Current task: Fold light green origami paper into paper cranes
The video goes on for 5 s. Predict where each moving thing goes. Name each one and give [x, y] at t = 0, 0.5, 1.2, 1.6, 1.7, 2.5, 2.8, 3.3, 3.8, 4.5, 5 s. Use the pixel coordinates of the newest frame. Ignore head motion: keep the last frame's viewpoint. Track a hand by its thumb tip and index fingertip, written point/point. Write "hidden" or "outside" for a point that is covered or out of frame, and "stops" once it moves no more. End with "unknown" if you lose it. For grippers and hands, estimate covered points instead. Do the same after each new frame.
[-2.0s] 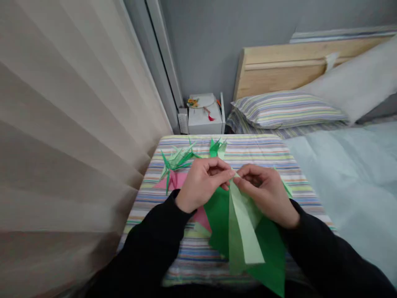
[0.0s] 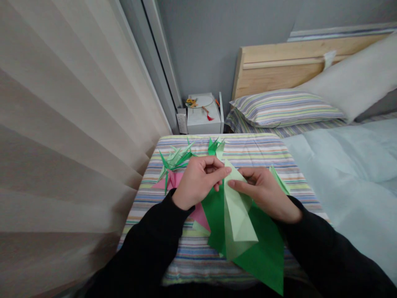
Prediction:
light green origami paper: [238, 211] [238, 211] [235, 206] [235, 208] [235, 207] [231, 203] [230, 200] [229, 209] [232, 186] [232, 172] [246, 170]
left hand: [239, 171]/[226, 176] [241, 175]/[224, 179] [235, 169]/[218, 175] [233, 170]/[218, 175] [233, 170]/[218, 175] [228, 160]/[219, 169] [229, 162]/[220, 168] [227, 163]/[220, 169] [220, 153]/[219, 158] [221, 159]/[220, 159] [227, 161]/[209, 138]
right hand: [226, 185]/[228, 188] [228, 181]/[229, 189] [231, 188]/[225, 191] [233, 186]/[229, 193] [232, 182]/[232, 192] [232, 186]/[229, 190] [231, 179]/[234, 189] [226, 187]/[230, 195] [235, 169]/[234, 177] [228, 187]/[235, 161] [249, 156]/[253, 159]

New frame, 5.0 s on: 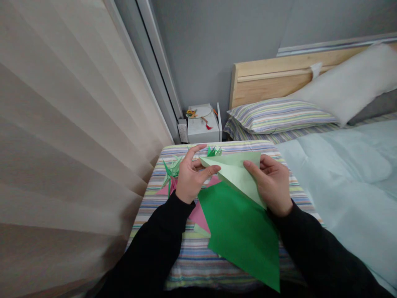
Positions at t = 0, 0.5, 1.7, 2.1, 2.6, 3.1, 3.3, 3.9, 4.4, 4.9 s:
light green origami paper: [240, 175] [231, 189] [266, 182] [230, 198] [218, 172] [243, 180] [247, 194] [244, 187] [256, 205] [243, 209]
left hand: [223, 167]/[207, 146] [226, 174]/[222, 163] [217, 170]/[219, 163] [213, 167]/[220, 171] [225, 179]/[225, 173] [232, 179]/[220, 178] [229, 175]/[217, 175] [233, 184]/[222, 180] [226, 174]/[218, 174] [225, 175]/[215, 156]
right hand: [242, 162]/[246, 164] [234, 168]/[233, 168] [219, 183]/[218, 175] [215, 186]/[217, 173] [226, 176]/[224, 174] [231, 179]/[233, 186] [231, 181]/[234, 189] [235, 190]/[239, 194] [235, 182]/[234, 186] [230, 183]/[227, 188]

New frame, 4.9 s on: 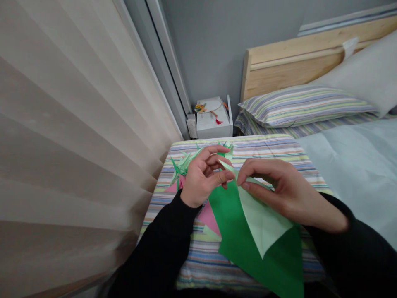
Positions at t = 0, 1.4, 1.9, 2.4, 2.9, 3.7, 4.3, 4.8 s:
light green origami paper: [261, 215] [262, 222] [247, 215] [218, 222] [225, 224] [228, 224] [234, 228] [242, 225]
left hand: [239, 174]/[227, 152] [239, 175]/[237, 171] [238, 168]/[231, 167] [240, 165]/[231, 176] [244, 166]/[231, 176] [244, 173]/[232, 177] [244, 178]/[234, 175] [245, 180]/[236, 176]
right hand: [244, 184]/[241, 190] [245, 176]/[248, 188] [241, 177]/[243, 187] [237, 175]/[246, 191] [236, 178]/[238, 188] [236, 180]/[238, 188] [238, 181]/[237, 188] [238, 172]/[242, 188]

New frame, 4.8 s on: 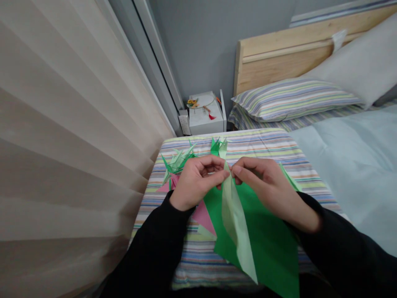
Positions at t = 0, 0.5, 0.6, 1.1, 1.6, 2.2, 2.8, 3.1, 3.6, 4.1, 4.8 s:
light green origami paper: [236, 223] [262, 222] [269, 216] [265, 216] [260, 209] [261, 208] [262, 203] [262, 203] [260, 206] [258, 207] [259, 212]
left hand: [239, 177]/[229, 173] [235, 179]/[234, 177] [237, 183]/[234, 180] [235, 180]/[231, 176] [241, 188]/[237, 181] [240, 188]/[234, 181] [239, 183]/[234, 178] [241, 187]/[234, 179] [235, 183]/[228, 169] [229, 172]/[227, 163] [228, 168]/[228, 172]
right hand: [231, 169]/[236, 185] [234, 184]/[239, 190] [237, 184]/[244, 192] [233, 192]/[240, 194] [240, 188]/[246, 201] [240, 189]/[243, 199] [239, 184]/[247, 193] [240, 185]/[246, 195] [236, 181]/[240, 191] [237, 180]/[240, 190] [238, 181]/[243, 190]

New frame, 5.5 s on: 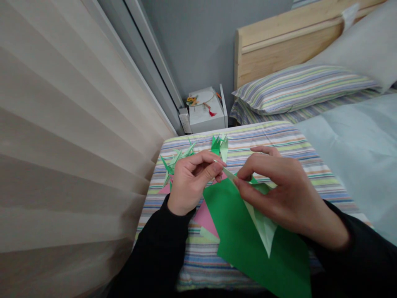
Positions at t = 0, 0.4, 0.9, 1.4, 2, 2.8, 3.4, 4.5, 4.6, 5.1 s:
left hand: [225, 165]/[225, 169] [222, 162]/[222, 163] [220, 162]/[222, 164] [220, 161]/[223, 164] [228, 170]/[225, 173] [226, 169]/[225, 172] [218, 161]/[221, 164] [232, 173]/[228, 173] [231, 172]/[228, 174] [239, 172]/[230, 177]

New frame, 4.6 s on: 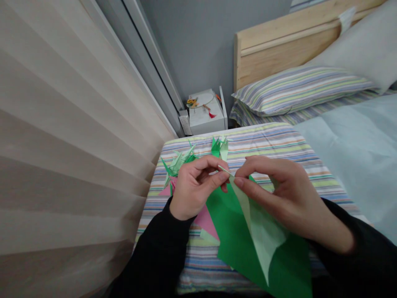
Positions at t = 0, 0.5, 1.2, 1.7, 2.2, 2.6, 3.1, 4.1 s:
light green origami paper: [262, 223] [253, 221] [250, 220] [251, 221] [257, 226] [256, 226] [255, 227] [259, 229]
left hand: [230, 174]/[228, 176] [237, 174]/[229, 179] [230, 167]/[227, 171] [223, 166]/[223, 168] [224, 170]/[226, 173] [231, 174]/[229, 174] stops

